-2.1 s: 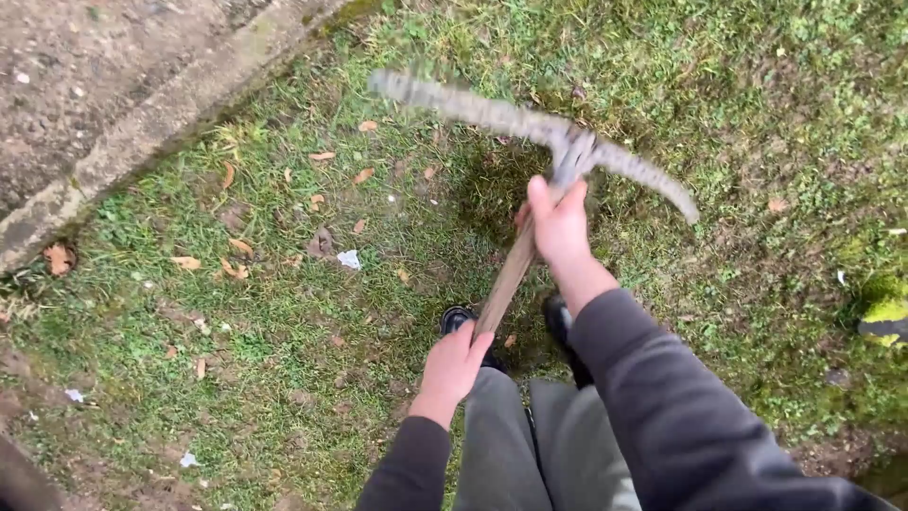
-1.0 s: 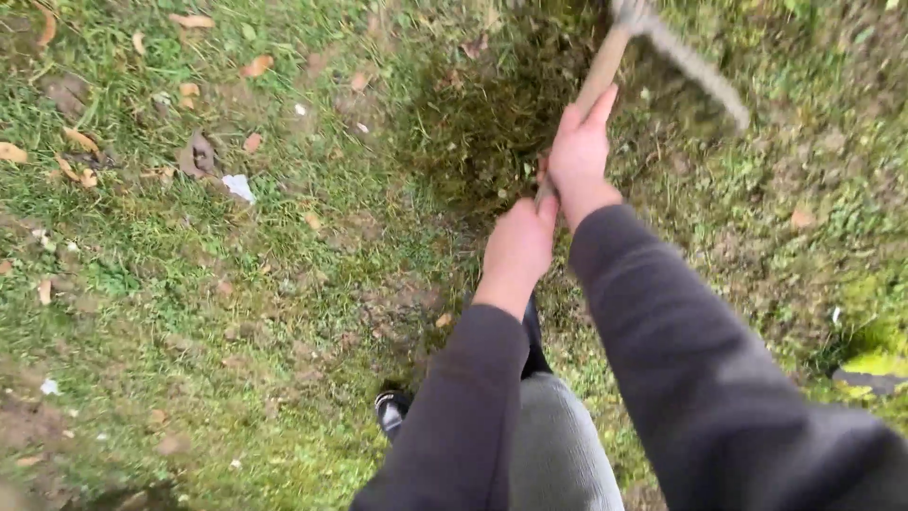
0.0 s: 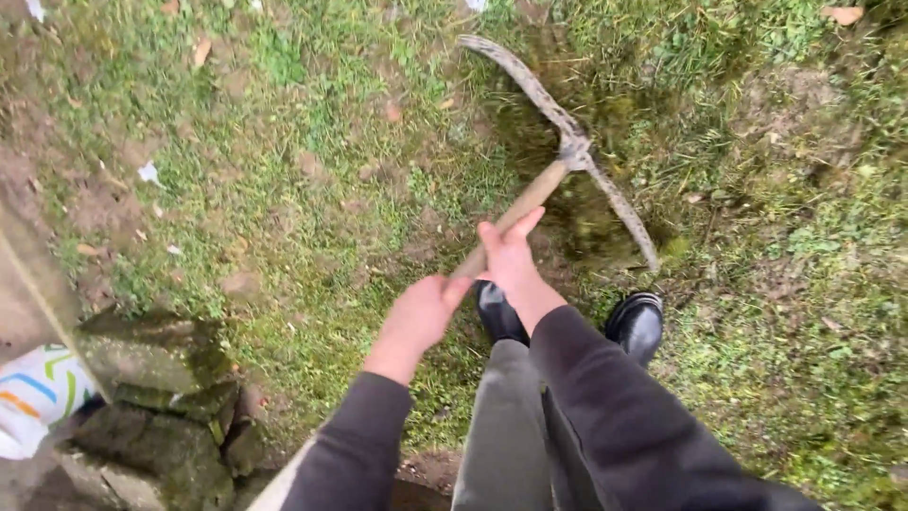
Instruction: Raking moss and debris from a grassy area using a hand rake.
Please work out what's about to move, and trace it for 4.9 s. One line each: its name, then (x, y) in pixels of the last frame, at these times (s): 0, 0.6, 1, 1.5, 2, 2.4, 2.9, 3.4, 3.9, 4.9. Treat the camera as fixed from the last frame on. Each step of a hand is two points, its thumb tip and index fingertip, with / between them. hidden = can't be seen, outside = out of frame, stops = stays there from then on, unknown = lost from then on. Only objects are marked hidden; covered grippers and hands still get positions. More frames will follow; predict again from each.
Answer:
wooden-handled rake with grey head: (563, 166) (906, 228) (839, 210) (514, 183) (333, 190) (318, 229) (332, 228) (513, 165) outside outside
left hand: (472, 271)/(459, 293) (766, 309)/(716, 325) (709, 282)/(674, 299) (441, 282)/(423, 301) (325, 346)/(334, 392) (328, 403)/(349, 447) (338, 411)/(361, 445) (456, 354)/(453, 388) (831, 34)/(745, 60) (702, 27)/(668, 79)
right hand: (487, 224)/(540, 212) (729, 320)/(748, 265) (689, 288)/(710, 240) (424, 286)/(437, 237) (336, 345)/(307, 311) (423, 248)/(383, 200) (410, 297)/(390, 267) (500, 219)/(489, 218) outside outside

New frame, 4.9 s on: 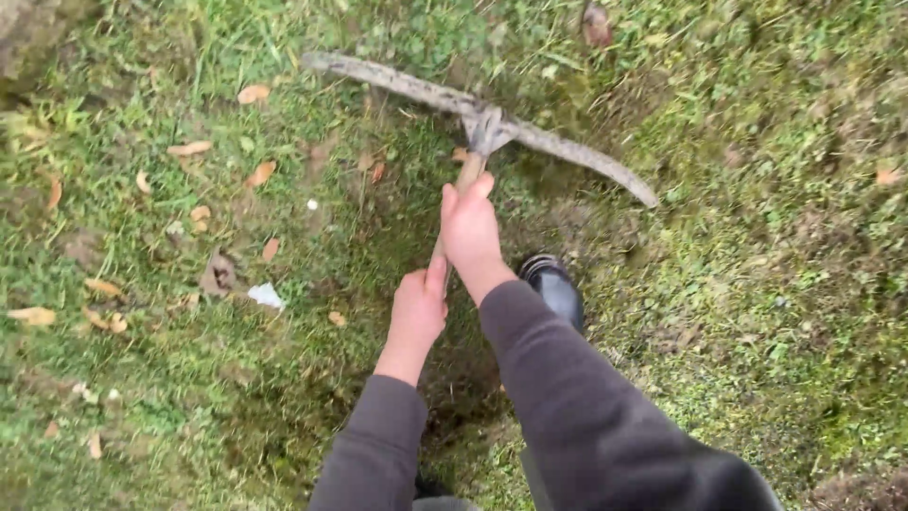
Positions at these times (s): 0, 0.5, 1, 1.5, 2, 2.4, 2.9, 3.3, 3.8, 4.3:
wooden-handled rake with grey head: (477, 155) (454, 166) outside (371, 185) (298, 266) (131, 86) (263, 314) (298, 341) (333, 84) (327, 173)
left hand: (439, 257)/(446, 296) (418, 274)/(426, 316) (504, 17)/(509, 102) (367, 302)/(387, 326) (318, 373)/(343, 397) (172, 197)/(251, 226) (284, 401)/(309, 437) (315, 436)/(341, 470) (328, 91)/(345, 151) (312, 274)/(338, 313)
right hand: (446, 187)/(480, 177) (421, 206)/(472, 164) outside (355, 220)/(388, 175) (280, 318)/(299, 262) (154, 147)/(158, 62) (260, 369)/(270, 299) (308, 399)/(279, 368) (373, 68)/(310, 8) (338, 262)/(301, 219)

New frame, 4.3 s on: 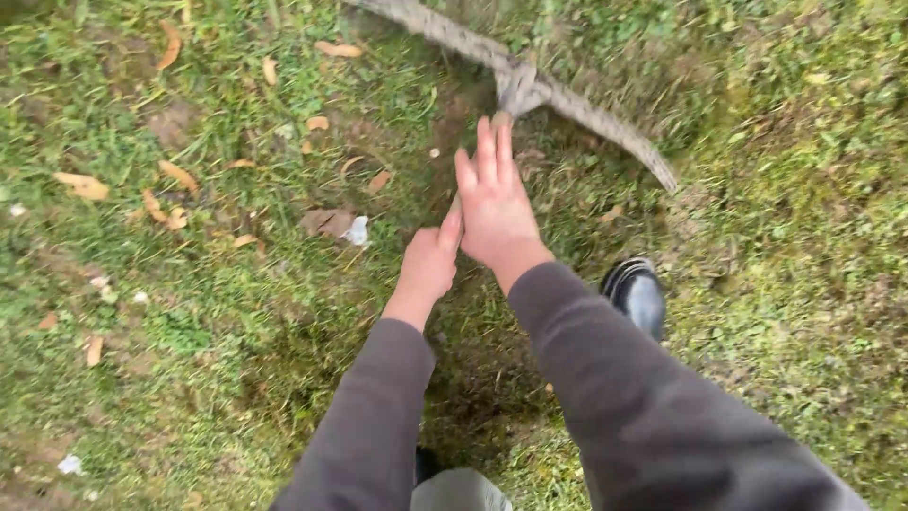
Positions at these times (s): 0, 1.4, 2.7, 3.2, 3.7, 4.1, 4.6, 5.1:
wooden-handled rake with grey head: (508, 112) (747, 85) (573, 294) (507, 301) (500, 333) (750, 284) (727, 304) (488, 376)
left hand: (456, 211)/(459, 262) (673, 150)/(626, 205) (517, 359)/(491, 399) (451, 366)/(432, 399) (453, 410)/(432, 446) (701, 346)/(648, 366) (666, 358)/(630, 386) (458, 450)/(421, 474)
right hand: (475, 209)/(462, 153) (662, 159)/(660, 139) (510, 336)/(518, 302) (464, 375)/(450, 330) (452, 392)/(456, 380) (670, 315)/(674, 305) (653, 354)/(649, 315) (435, 442)/(436, 406)

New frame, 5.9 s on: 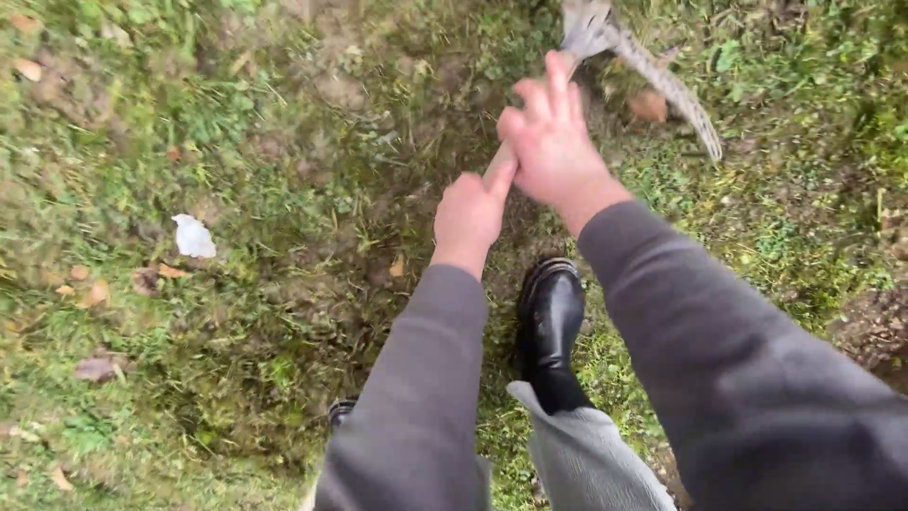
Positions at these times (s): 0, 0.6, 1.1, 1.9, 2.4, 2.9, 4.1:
wooden-handled rake with grey head: (572, 57) (418, 165) (259, 354) (603, 178) (625, 191) (404, 305) (653, 239)
left hand: (514, 152)/(498, 209) (357, 251)/(357, 284) (213, 441)/(227, 474) (551, 253)/(516, 296) (571, 264)/(543, 308) (352, 386)/(327, 419) (594, 302)/(550, 327)
right hand: (525, 155)/(512, 142) (402, 233)/(380, 220) (226, 429)/(209, 410) (545, 242)/(540, 221) (555, 260)/(558, 224) (361, 383)/(353, 346) (597, 296)/(606, 267)

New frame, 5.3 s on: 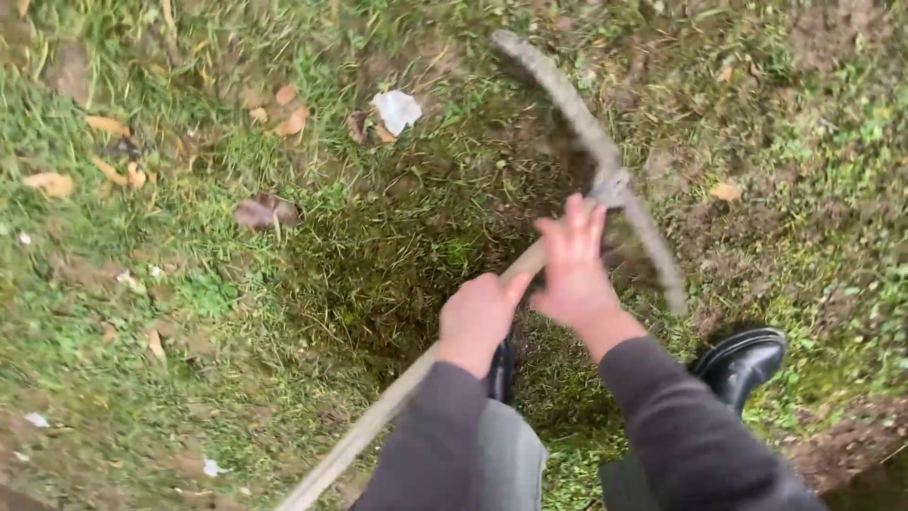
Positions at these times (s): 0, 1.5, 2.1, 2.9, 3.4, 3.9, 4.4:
wooden-handled rake with grey head: (592, 204) (314, 413) (209, 412) (249, 410) (251, 413) (157, 400) (65, 174)
left hand: (527, 268)/(504, 302) outside outside outside outside outside (172, 372)/(260, 417)
right hand: (540, 295)/(541, 225) (482, 409)/(410, 343) (388, 412)/(262, 378) (425, 432)/(364, 368) (317, 409)/(208, 387) (327, 414)/(294, 412) (139, 296)/(183, 239)

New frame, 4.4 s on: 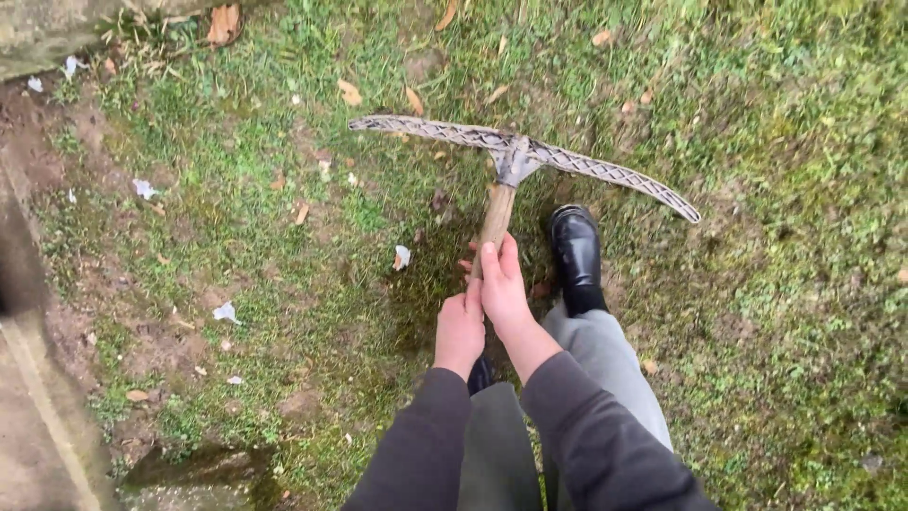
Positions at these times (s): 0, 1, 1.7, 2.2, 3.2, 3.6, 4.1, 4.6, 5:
wooden-handled rake with grey head: (505, 187) (513, 5) (494, 51) (476, 159) (424, 138) (439, 219) (370, 192) (357, 177) (421, 273)
left hand: (479, 280)/(486, 320) (508, 83)/(521, 113) (497, 112)/(513, 143) (477, 220)/(486, 246) (442, 202)/(454, 220) (450, 277)/(468, 292) (330, 139)/(358, 157) (376, 219)/(396, 237) (433, 311)/(451, 331)
right hand: (491, 245)/(499, 229) (506, 8)/(526, 3) (487, 59)/(501, 56) (462, 163)/(479, 158) (418, 143)/(427, 145) (429, 220)/(440, 218) (304, 99)/(319, 88) (351, 181)/(365, 182) (416, 278)/(431, 279)

